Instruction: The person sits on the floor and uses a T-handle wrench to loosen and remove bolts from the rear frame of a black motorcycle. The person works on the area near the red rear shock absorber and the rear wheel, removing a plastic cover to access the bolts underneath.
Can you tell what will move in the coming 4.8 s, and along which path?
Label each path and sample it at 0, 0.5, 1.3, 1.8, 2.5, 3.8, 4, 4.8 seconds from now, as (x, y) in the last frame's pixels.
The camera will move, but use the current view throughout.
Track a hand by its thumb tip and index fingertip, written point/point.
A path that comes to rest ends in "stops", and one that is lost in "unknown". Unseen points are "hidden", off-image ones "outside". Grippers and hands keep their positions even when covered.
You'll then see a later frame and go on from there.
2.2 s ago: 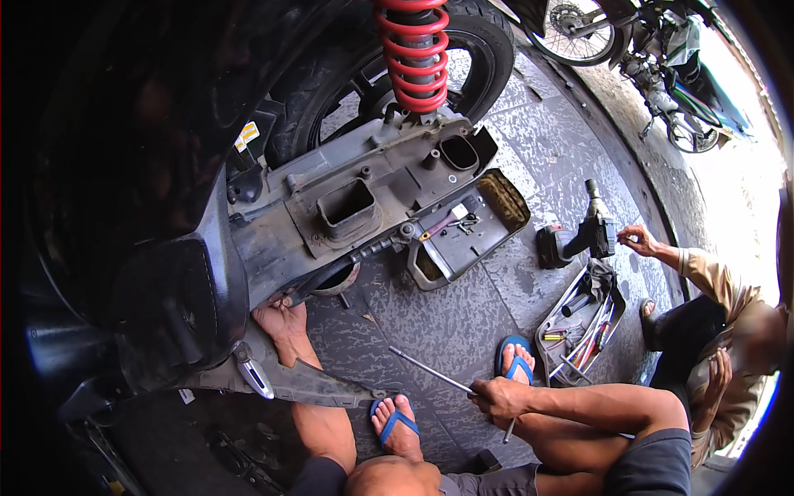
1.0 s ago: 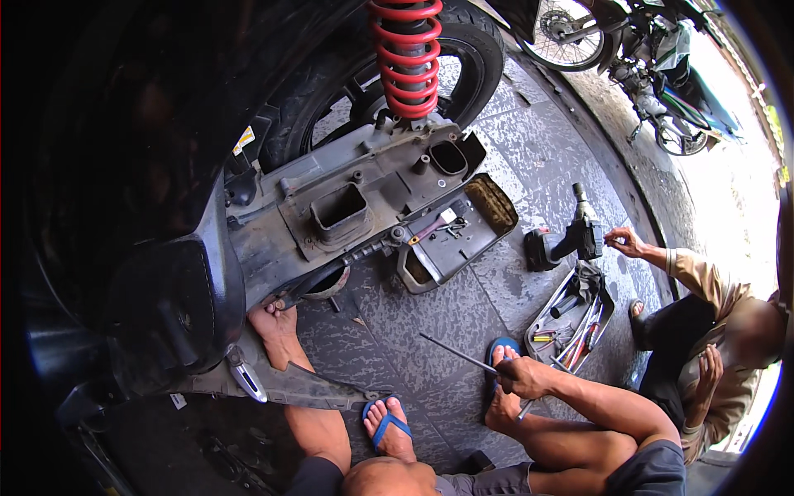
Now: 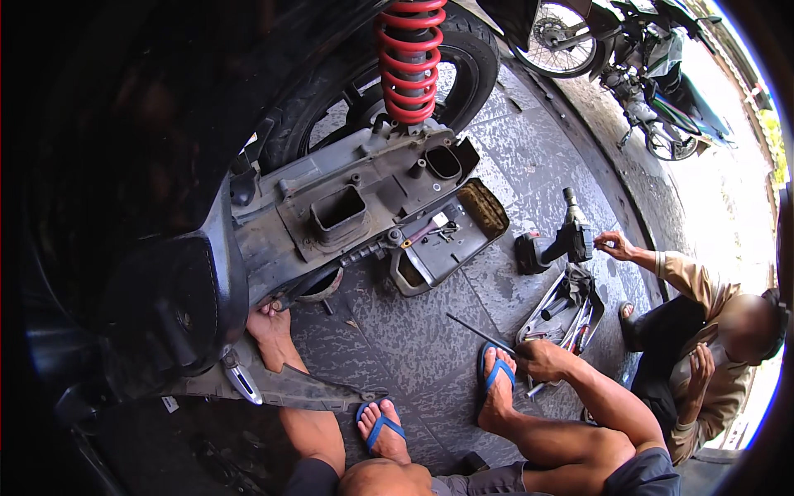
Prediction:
metal T-handle wrench: (500, 345) (496, 349) (425, 321) (394, 323) (376, 333) (400, 331) (408, 333) (410, 326)
left hand: (251, 289)/(252, 292) (292, 304)/(299, 312) (334, 243)/(345, 240) (333, 265)/(349, 259) (410, 403)/(419, 391) (433, 372)/(445, 370) (440, 367)/(448, 375) (412, 334)/(428, 349)
right hand: (518, 361)/(520, 359) (514, 364)/(518, 362) (455, 352)/(443, 359) (420, 347)/(403, 355) (394, 353)/(377, 363) (443, 384)/(448, 376) (419, 422)/(412, 410) (520, 349)/(518, 338)

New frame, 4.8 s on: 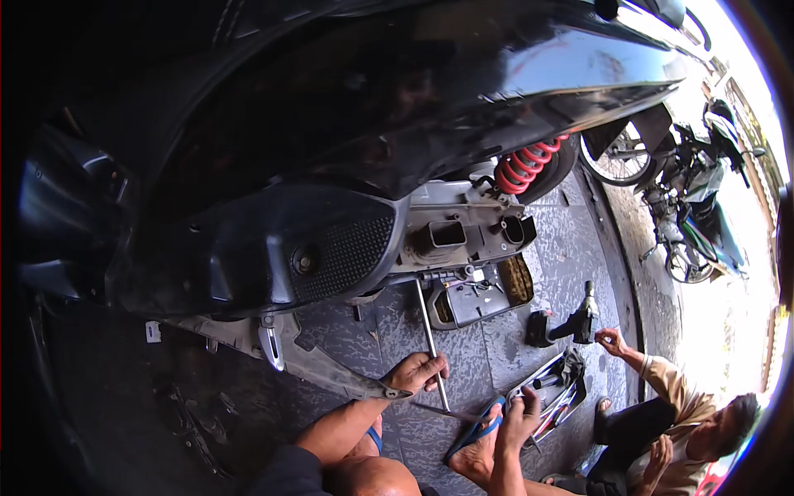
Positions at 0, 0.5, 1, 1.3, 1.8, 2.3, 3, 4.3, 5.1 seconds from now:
left hand: (439, 357)/(444, 375) (427, 311)/(426, 322) (420, 296)/(430, 309) (402, 292)/(430, 302) (402, 287)/(420, 297) (397, 280)/(406, 287) (403, 281)/(411, 285) (323, 295)/(338, 295) (282, 263)/(302, 255)
right hand: (515, 401)/(516, 391) (434, 386)/(427, 387) (426, 385)/(436, 390) (427, 374)/(419, 381) (426, 368)/(420, 380) (428, 373)/(423, 381) (439, 391)/(450, 402) (530, 317)/(519, 323) (529, 217)/(516, 218)

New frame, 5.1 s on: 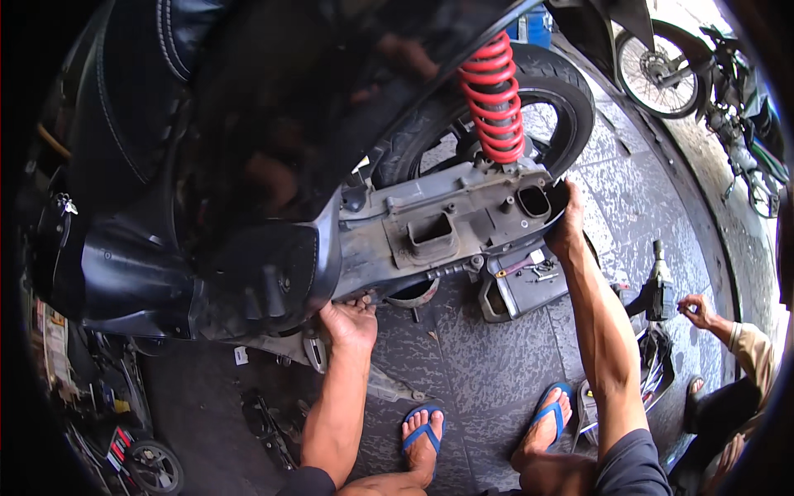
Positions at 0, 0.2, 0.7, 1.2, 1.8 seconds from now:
long grey transmission cover: (434, 238) (433, 233) (436, 233) (435, 241) (472, 353)
left hand: (313, 282)/(339, 270) (315, 285)/(336, 272) (314, 286)/(333, 271) (311, 289)/(332, 274) (360, 366)/(377, 341)
right hand: (566, 178)/(552, 182) (565, 176)/(548, 179) (564, 180)/(551, 185) (569, 190)/(550, 192) (629, 304)/(607, 289)

